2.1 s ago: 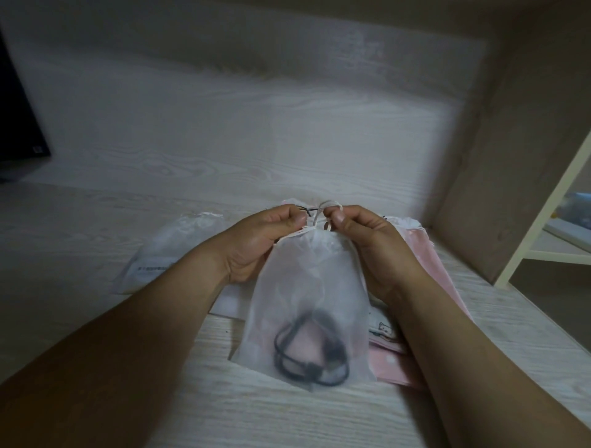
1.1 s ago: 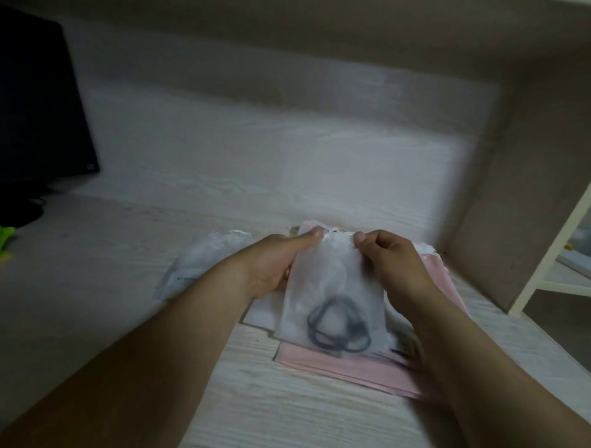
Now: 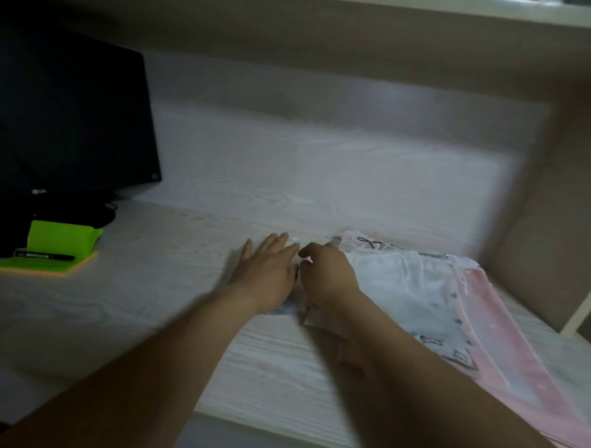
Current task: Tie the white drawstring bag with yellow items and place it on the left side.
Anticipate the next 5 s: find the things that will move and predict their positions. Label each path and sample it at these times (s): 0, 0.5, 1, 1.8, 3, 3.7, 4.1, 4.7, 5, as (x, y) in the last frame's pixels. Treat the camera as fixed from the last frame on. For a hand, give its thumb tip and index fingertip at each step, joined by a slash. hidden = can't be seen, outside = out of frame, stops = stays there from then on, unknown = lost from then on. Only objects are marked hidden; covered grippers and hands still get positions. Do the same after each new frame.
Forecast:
white drawstring bag with black cable: (294, 294) (270, 272) stops
white drawstring bag with yellow items: (383, 282) (381, 290) (400, 305) (395, 319) (390, 318) (401, 341) (402, 351) (398, 352) (398, 355)
left hand: (294, 260)/(298, 240) (353, 274)/(340, 263) (373, 253)/(363, 267) (375, 255)/(379, 272) (351, 241)/(364, 250) (390, 247)/(384, 261) (402, 265)/(414, 280) (388, 256)/(386, 269) (386, 250)/(381, 266)
right hand: (304, 262)/(301, 253) (404, 281)/(406, 285) (412, 266)/(404, 278) (417, 254)/(405, 258) (435, 260)/(431, 270) (435, 247)/(419, 258) (404, 249)/(382, 247) (388, 280)/(384, 287) (391, 277)/(383, 283)

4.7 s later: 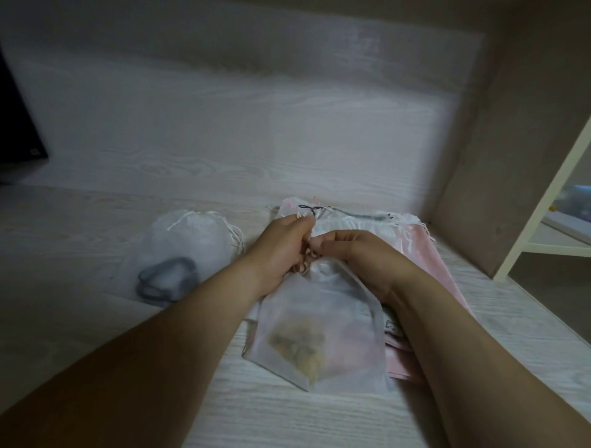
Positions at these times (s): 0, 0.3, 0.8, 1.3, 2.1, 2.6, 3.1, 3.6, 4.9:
white drawstring bag with yellow items: (320, 327) (322, 331) (324, 326) (323, 340) (322, 324) (321, 323) (322, 322) (320, 323) (321, 300)
left hand: (313, 219)/(309, 235) (311, 213)/(304, 231) (282, 195)/(292, 210) (319, 189)/(319, 202) (317, 238)/(319, 252) (323, 245)/(317, 249) (325, 247)/(318, 250) (320, 249)/(308, 253) (301, 226)/(292, 242)
right hand: (312, 247)/(310, 255) (317, 243)/(309, 251) (324, 241)/(318, 248) (311, 251)/(311, 267) (325, 245)/(321, 245) (325, 244)/(324, 239) (327, 237)/(324, 241) (322, 238)/(324, 244) (338, 228)/(340, 237)

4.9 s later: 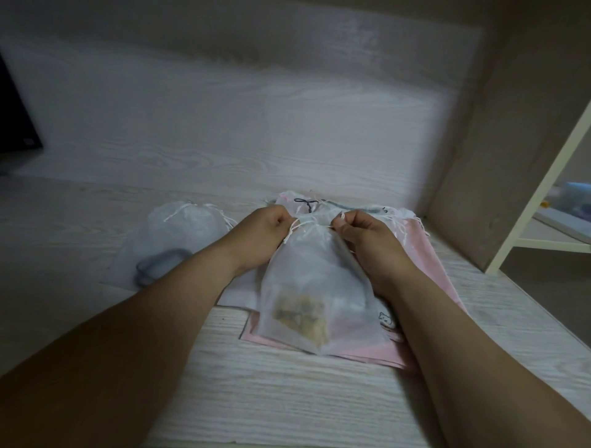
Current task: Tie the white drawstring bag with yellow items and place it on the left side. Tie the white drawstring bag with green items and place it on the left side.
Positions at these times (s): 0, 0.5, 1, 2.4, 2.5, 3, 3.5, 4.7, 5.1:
white drawstring bag with yellow items: (317, 290) (316, 281) (317, 265) (147, 250) (120, 279) (135, 232) stops
white drawstring bag with green packet: hidden hidden hidden (330, 249) (330, 249) (320, 248) (310, 250) (311, 263) (307, 258)
left hand: (297, 219)/(289, 235) (310, 223)/(310, 239) (304, 193)/(307, 216) (209, 226)/(211, 208) (219, 217)/(220, 211) (284, 230)/(268, 209) (248, 228)/(242, 216) (291, 205)/(301, 219) unknown
right hand: (335, 221)/(336, 230) (334, 215)/(338, 234) (339, 211)/(339, 234) (230, 223)/(246, 214) (251, 219)/(262, 213) (350, 234)/(352, 239) (344, 236)/(342, 245) (333, 229)/(335, 239) unknown

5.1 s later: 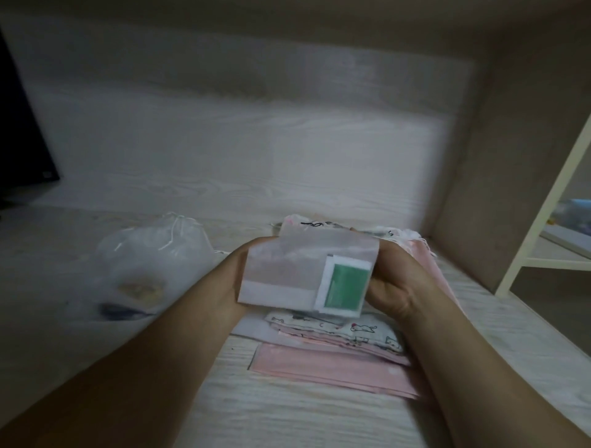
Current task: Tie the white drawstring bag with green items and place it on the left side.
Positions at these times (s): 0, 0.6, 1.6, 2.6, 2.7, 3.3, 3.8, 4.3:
white drawstring bag with green packet: (315, 284) (310, 278) (312, 345) (311, 338) (309, 338) (298, 307) (303, 309) (304, 307)

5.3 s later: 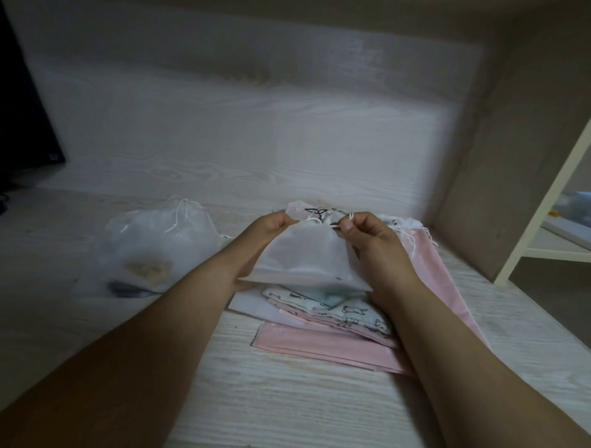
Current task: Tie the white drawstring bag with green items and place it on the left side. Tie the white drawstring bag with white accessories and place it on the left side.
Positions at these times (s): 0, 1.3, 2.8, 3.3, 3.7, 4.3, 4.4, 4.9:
white drawstring bag with green packet: (307, 258) (240, 239) (164, 242) stops
white drawstring bag with carded bracelet: hidden (361, 251) (345, 263) (344, 260) (349, 224) (338, 292) (335, 294) (338, 297)
left hand: (300, 230)/(305, 236) (202, 210)/(206, 240) (328, 244)/(309, 224) (323, 229)/(309, 221) (314, 211)/(322, 218) (309, 223)/(320, 232) (307, 220)/(320, 226) (301, 217)/(319, 223)
right hand: (338, 222)/(338, 230) (285, 229)/(292, 258) (382, 253)/(383, 255) (375, 221)/(372, 238) (370, 212)/(367, 208) (351, 228)/(345, 241) (345, 226)/(335, 241) (362, 225)/(348, 224)

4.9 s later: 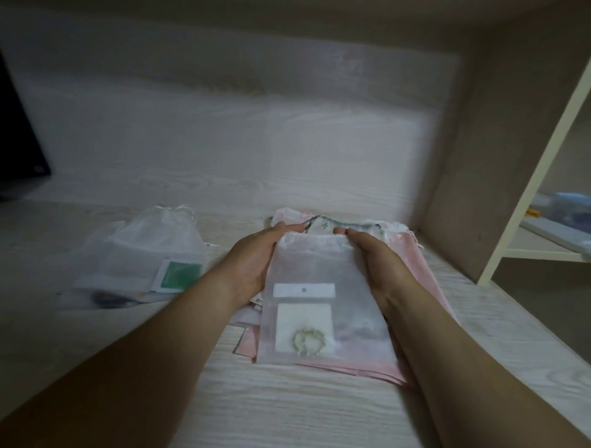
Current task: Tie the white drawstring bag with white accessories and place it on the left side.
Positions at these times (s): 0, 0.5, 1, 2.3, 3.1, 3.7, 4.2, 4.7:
white drawstring bag with carded bracelet: (319, 303) (318, 306) (314, 298) (313, 337) (298, 345) (297, 337) (304, 337) (306, 337)
left hand: (286, 224)/(304, 230) (291, 228)/(306, 237) (261, 220)/(275, 233) (290, 221)/(290, 240) (303, 208)/(324, 212) (322, 238)/(327, 244) (307, 256)/(303, 267) (311, 264)/(306, 260)
right hand: (346, 231)/(333, 230) (339, 232)/(321, 240) (363, 238)/(361, 249) (312, 259)/(316, 267) (294, 262)/(297, 273) (309, 258)/(311, 271) (313, 255)/(315, 260) (309, 254)/(312, 256)

